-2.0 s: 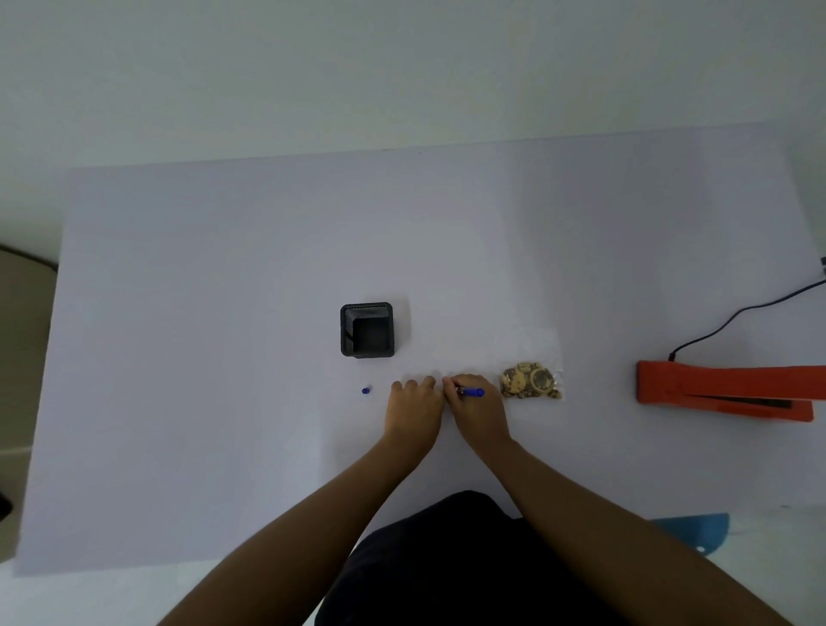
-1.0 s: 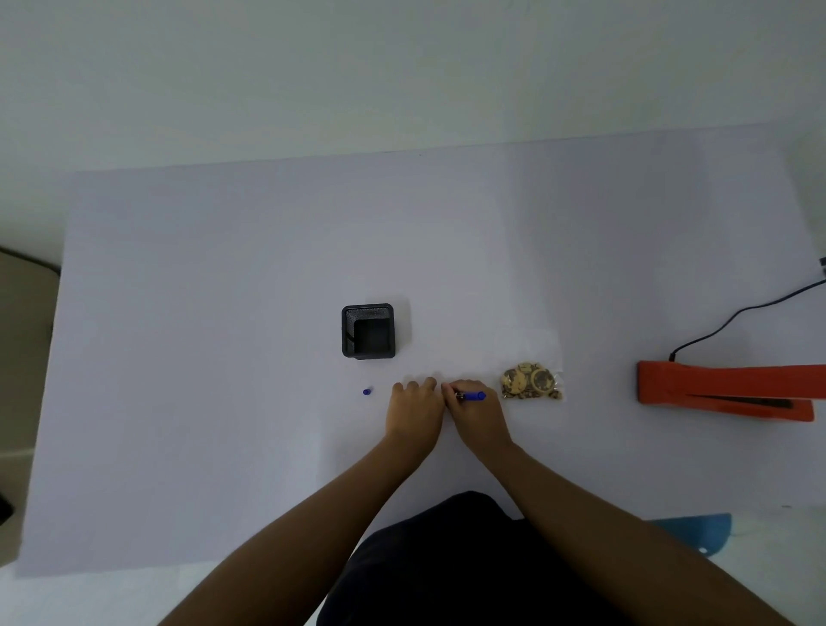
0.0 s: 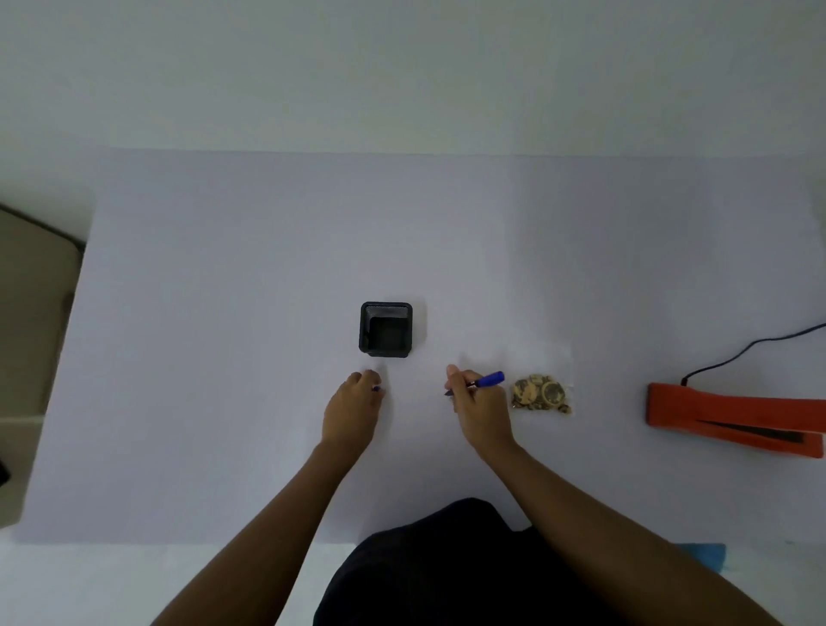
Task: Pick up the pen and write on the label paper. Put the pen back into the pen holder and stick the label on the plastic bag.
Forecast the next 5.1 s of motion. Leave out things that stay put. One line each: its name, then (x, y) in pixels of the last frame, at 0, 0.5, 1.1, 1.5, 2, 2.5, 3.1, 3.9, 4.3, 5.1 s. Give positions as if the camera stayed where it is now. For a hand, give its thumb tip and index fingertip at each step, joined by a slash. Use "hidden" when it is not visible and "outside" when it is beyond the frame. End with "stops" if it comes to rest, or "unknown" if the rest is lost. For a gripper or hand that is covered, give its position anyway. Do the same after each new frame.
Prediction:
blue marker pen: (475, 385) (489, 350) (500, 327) (463, 317) (368, 335) (375, 295) (385, 212) stops
small blue pen cap: (376, 387) (412, 352) (430, 337) (395, 325) (348, 327) (367, 284) (376, 197) stops
black mesh pen holder: (386, 329) (386, 329) (386, 329) (386, 329) (386, 329) (391, 307) (400, 227) stops
small white label: hidden (457, 395) (457, 395) (457, 395) (457, 395) (457, 395) (457, 395) (470, 396) (476, 394) (477, 389)
left hand: (379, 387)/(375, 384) (395, 355)/(408, 348) (413, 330)/(431, 338) (380, 312)/(397, 341) (338, 311)/(332, 329) (375, 285)/(379, 285) (386, 200)/(380, 209) (480, 398)/(454, 396) (477, 392)/(459, 391) (460, 389)/(472, 379)
right hand: (452, 371)/(446, 394) (477, 321)/(444, 337) (487, 300)/(463, 329) (436, 290)/(423, 317) (417, 338)/(418, 338) (412, 312)/(409, 312) (428, 230)/(415, 237) (498, 416)/(490, 396) (500, 417)/(492, 395) (492, 413)/(486, 386)

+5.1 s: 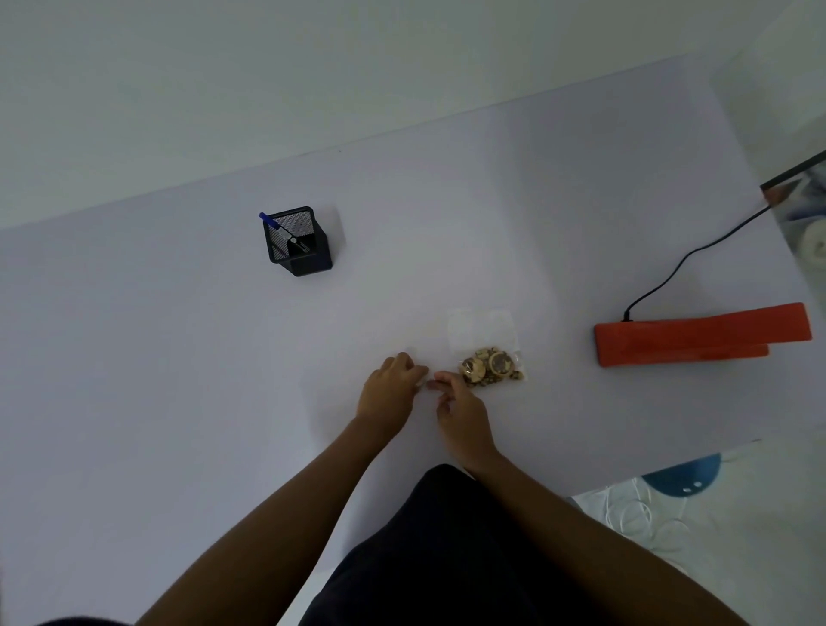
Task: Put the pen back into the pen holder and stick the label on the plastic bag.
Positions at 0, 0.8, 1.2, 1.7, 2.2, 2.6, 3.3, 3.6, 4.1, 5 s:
small white label: (425, 382) (425, 382) (424, 381) (417, 359) (480, 336) (490, 335) stops
left hand: (411, 385)/(421, 371) (412, 384)/(421, 375) (413, 386)/(415, 387) (398, 364)/(407, 363) (465, 342)/(471, 345) (478, 332)/(477, 347) (472, 332)/(473, 342) (471, 333)/(471, 345) (469, 333)/(466, 341) (499, 323)/(463, 331)
right hand: (447, 400)/(436, 375) (447, 405)/(435, 379) (446, 401)/(437, 373) (451, 394)/(437, 378) (488, 336)/(487, 344) (495, 334)/(499, 341) (492, 331)/(497, 340) (494, 332)/(499, 341) (494, 334)/(505, 341) (500, 332)/(510, 335)

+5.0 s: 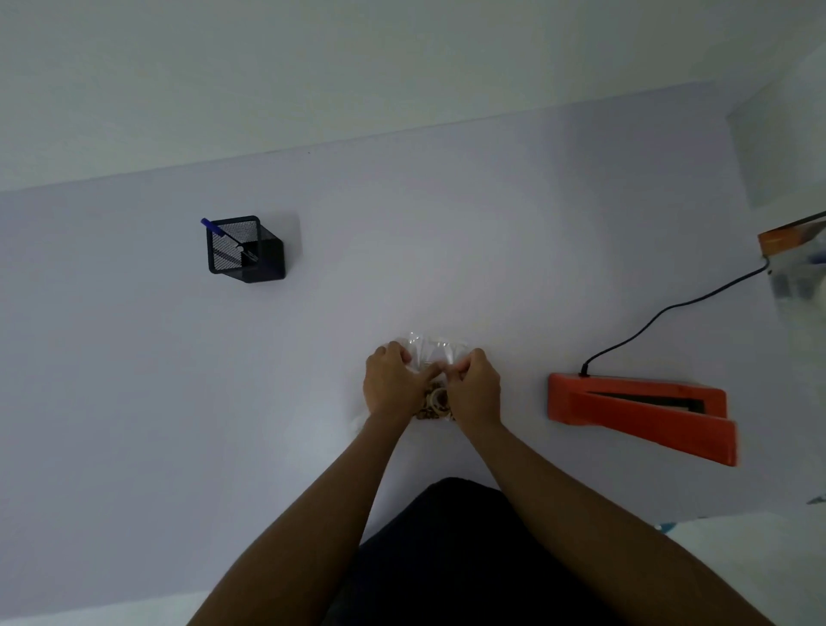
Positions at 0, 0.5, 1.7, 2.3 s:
small white label: (435, 368) (437, 366) (430, 366) (409, 272)
clear plastic bag of gold items: (435, 383) (436, 383) (429, 389) (409, 292)
left hand: (446, 361)/(410, 363) (433, 360)/(406, 365) (394, 365)/(385, 379) (389, 297)/(376, 302)
right hand: (450, 367)/(459, 373) (456, 369)/(459, 370) (470, 371)/(476, 385) (441, 306)/(443, 300)

